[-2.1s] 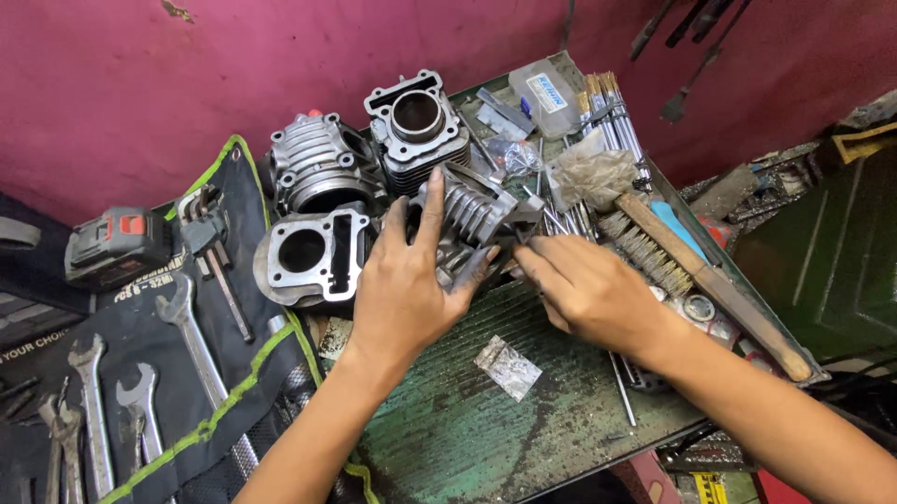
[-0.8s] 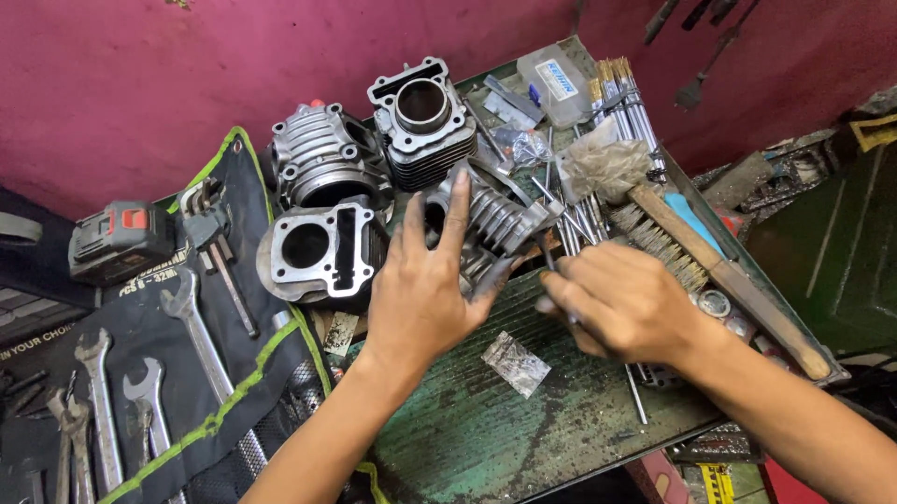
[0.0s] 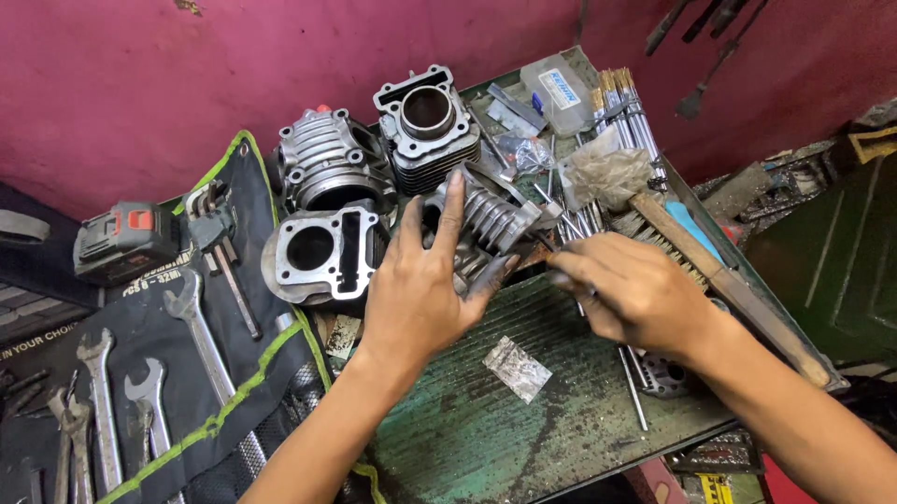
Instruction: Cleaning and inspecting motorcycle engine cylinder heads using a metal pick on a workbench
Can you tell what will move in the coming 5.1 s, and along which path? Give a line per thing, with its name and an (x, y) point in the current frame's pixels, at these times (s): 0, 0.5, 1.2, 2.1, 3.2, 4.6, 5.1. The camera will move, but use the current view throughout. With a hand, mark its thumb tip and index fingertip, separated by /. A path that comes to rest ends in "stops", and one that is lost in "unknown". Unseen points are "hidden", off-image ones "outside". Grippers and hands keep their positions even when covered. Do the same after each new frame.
long metal pick: (566, 274) (561, 271) (569, 276) (584, 288) (558, 270) (560, 249) (570, 244)
left hand: (509, 269)/(454, 177) (503, 258)/(445, 171) (500, 252)/(437, 166) (497, 251)/(437, 168) (496, 246)/(432, 162) (482, 261)/(418, 149) (504, 247)/(456, 161)
right hand: (584, 277)/(556, 262) (583, 287)/(549, 267) (590, 301)/(569, 278) (581, 298)/(576, 279) (586, 291)/(553, 267) (563, 261)/(551, 234) (580, 256)/(559, 238)

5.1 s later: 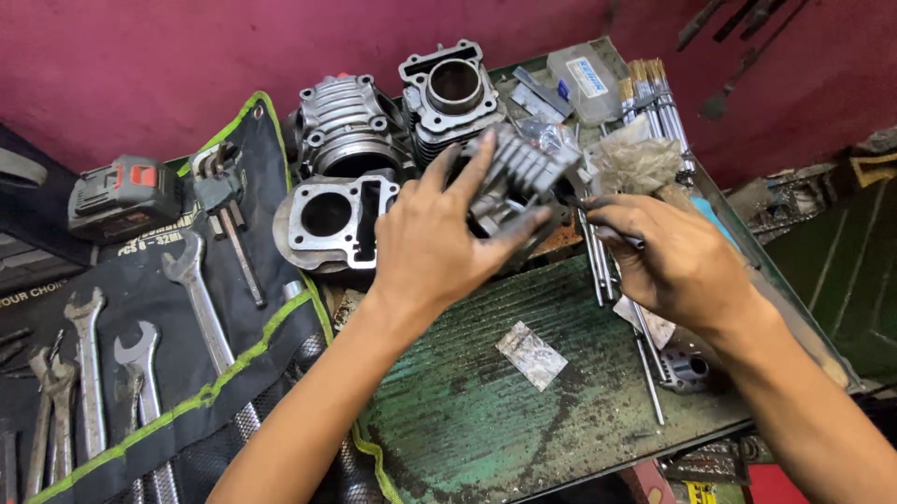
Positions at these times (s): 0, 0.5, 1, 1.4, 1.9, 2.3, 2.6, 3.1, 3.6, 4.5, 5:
grey finned cylinder head: (505, 189) (514, 196) (498, 195) (497, 191) (502, 195) (507, 193) (506, 193) (514, 197) (531, 205) (552, 203) (521, 231)
long metal pick: (605, 224) (607, 226) (590, 189) (594, 193) (601, 199) (624, 197) (627, 205) (639, 194) (612, 222) (639, 193) (585, 203)
left hand: (542, 218)/(492, 130) (548, 245)/(484, 142) (527, 224)/(448, 136) (520, 216)/(445, 131) (521, 232)/(451, 138) (523, 235)/(454, 137) (523, 232)/(454, 138) (536, 241)/(465, 160) (549, 264)/(506, 160) (538, 253)/(497, 158) (524, 231)/(487, 166)
right hand: (614, 237)/(596, 216) (607, 238)/(599, 224) (587, 198)/(581, 192) (599, 200)/(585, 189) (627, 212)/(593, 190) (632, 208)/(616, 195) (631, 220)/(616, 202) (646, 196)/(628, 173) (589, 234)/(575, 164) (610, 201)/(612, 150) (570, 214)/(569, 183)

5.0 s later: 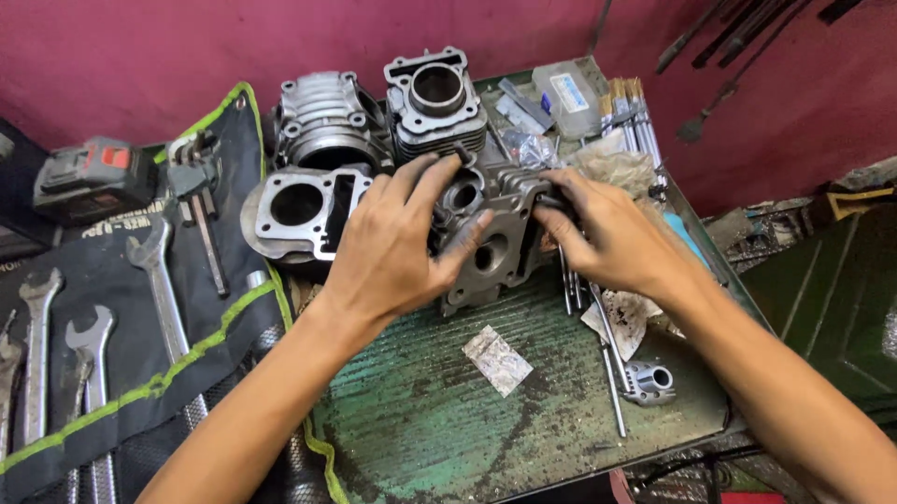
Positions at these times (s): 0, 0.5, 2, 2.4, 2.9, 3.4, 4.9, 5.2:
grey finned cylinder head: (488, 227) (503, 228) (498, 210) (495, 214) (497, 216) stops
long metal pick: (554, 204) (686, 113) (608, 198) (598, 231) (597, 216) (602, 225) (572, 266) (578, 253)
left hand: (487, 223)/(455, 158) (520, 261)/(503, 154) (496, 226)/(471, 156) (495, 230)/(466, 157) (495, 238)/(467, 158) (485, 232)/(460, 160) (479, 232)/(454, 158) (480, 237)/(464, 167)
right hand: (539, 215)/(539, 184) (660, 143)/(649, 84) (600, 214)/(580, 186) (578, 244)/(568, 232) (584, 219)/(586, 224) (579, 229)/(573, 233) (559, 272)/(552, 261) (566, 263)/(562, 255)

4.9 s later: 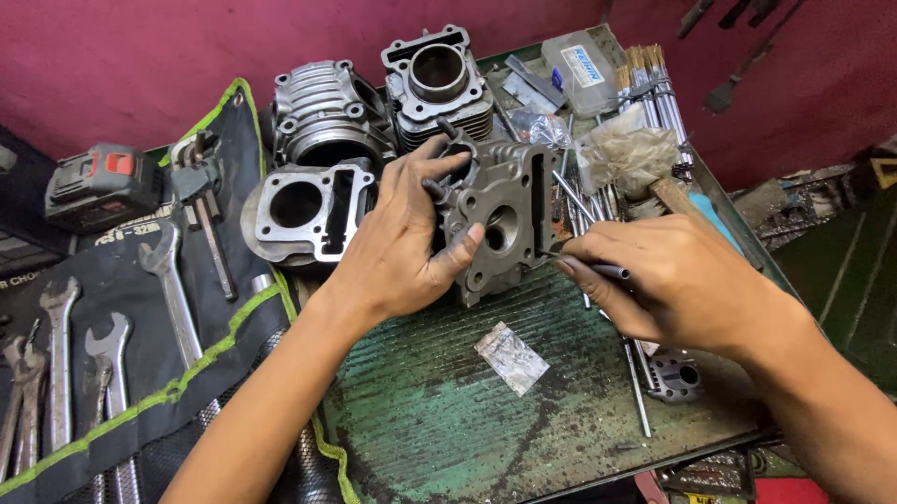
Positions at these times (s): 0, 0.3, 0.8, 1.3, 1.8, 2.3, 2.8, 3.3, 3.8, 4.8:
long metal pick: (586, 265) (592, 251) (598, 237) (612, 226) (613, 221) (619, 209) (615, 203) (617, 213) (586, 237) (649, 193)
left hand: (483, 232)/(453, 152) (483, 238)/(464, 162) (482, 234)/(466, 159) (481, 233)/(460, 160) (480, 235)/(455, 154) (478, 228)/(465, 156) (500, 258)/(454, 164) (490, 223)/(446, 139) (479, 221)/(434, 136) (476, 231)/(445, 141)
right hand: (571, 272)/(563, 260) (579, 262)/(574, 253) (586, 248)/(569, 235) (592, 237)/(578, 220) (601, 228)/(578, 208) (603, 219)/(585, 193) (614, 217)/(586, 187) (614, 222)/(582, 206) (602, 253)/(566, 221) (636, 201)/(612, 179)

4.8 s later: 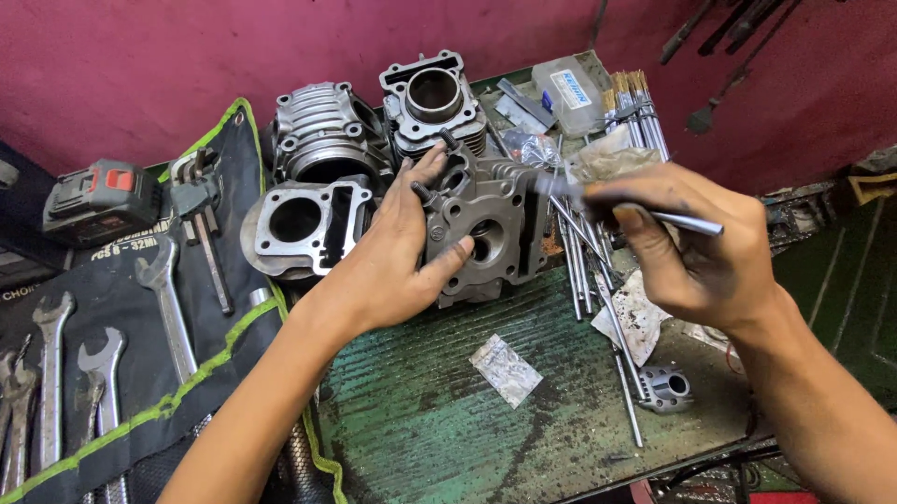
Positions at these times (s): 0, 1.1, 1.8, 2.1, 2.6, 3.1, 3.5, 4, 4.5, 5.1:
grey finned cylinder head: (484, 228) (488, 227) (486, 227) (483, 224) (487, 231) (493, 236) (497, 237) (507, 241) stops
long metal pick: (631, 207) (646, 189) (640, 189) (648, 196) (661, 184) (676, 178) (642, 176) (633, 231) (604, 264) (671, 265)
left hand: (470, 244)/(439, 159) (477, 247)/(448, 165) (483, 250)/(445, 166) (473, 243)/(450, 156) (464, 262)/(462, 166) (459, 272)/(472, 171) (487, 260)/(474, 169) (512, 284)/(499, 187) (512, 281)/(502, 186) (514, 278)/(499, 179)
right hand: (619, 215)/(597, 195) (650, 176)/(627, 172) (635, 187)/(620, 176) (646, 181)/(644, 185) (661, 166)/(639, 176) (701, 158)/(677, 164) (620, 186)/(614, 165) (623, 227)/(622, 203) (591, 266)/(594, 245) (639, 257)/(634, 232)

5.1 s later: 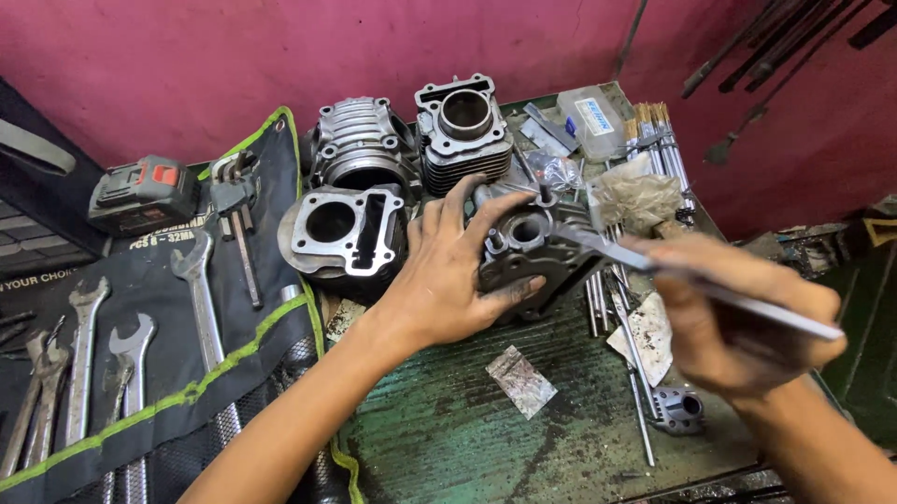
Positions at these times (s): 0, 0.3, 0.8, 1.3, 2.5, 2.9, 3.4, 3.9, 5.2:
grey finned cylinder head: (533, 249) (529, 247) (532, 247) (532, 251) (538, 250) (550, 258) (548, 250) (546, 256) (541, 253)
long metal pick: (694, 280) (659, 267) (644, 314) (633, 320) (643, 361) (665, 365) (678, 309) (685, 287) (663, 293)
left hand: (538, 287)/(529, 193) (534, 282)/(520, 191) (534, 289)/(520, 191) (541, 289)/(528, 195) (550, 294)/(537, 203) (560, 313)/(559, 216) (555, 296)/(546, 207) (547, 306)/(544, 209) (572, 327)/(527, 196)
right hand: (664, 271)/(659, 248) (639, 260)/(649, 236) (612, 312)/(615, 293) (614, 318)/(614, 295) (613, 360)/(610, 335) (630, 347)/(625, 333) (655, 308)/(656, 285) (671, 281)/(664, 265) (640, 286)/(640, 257)

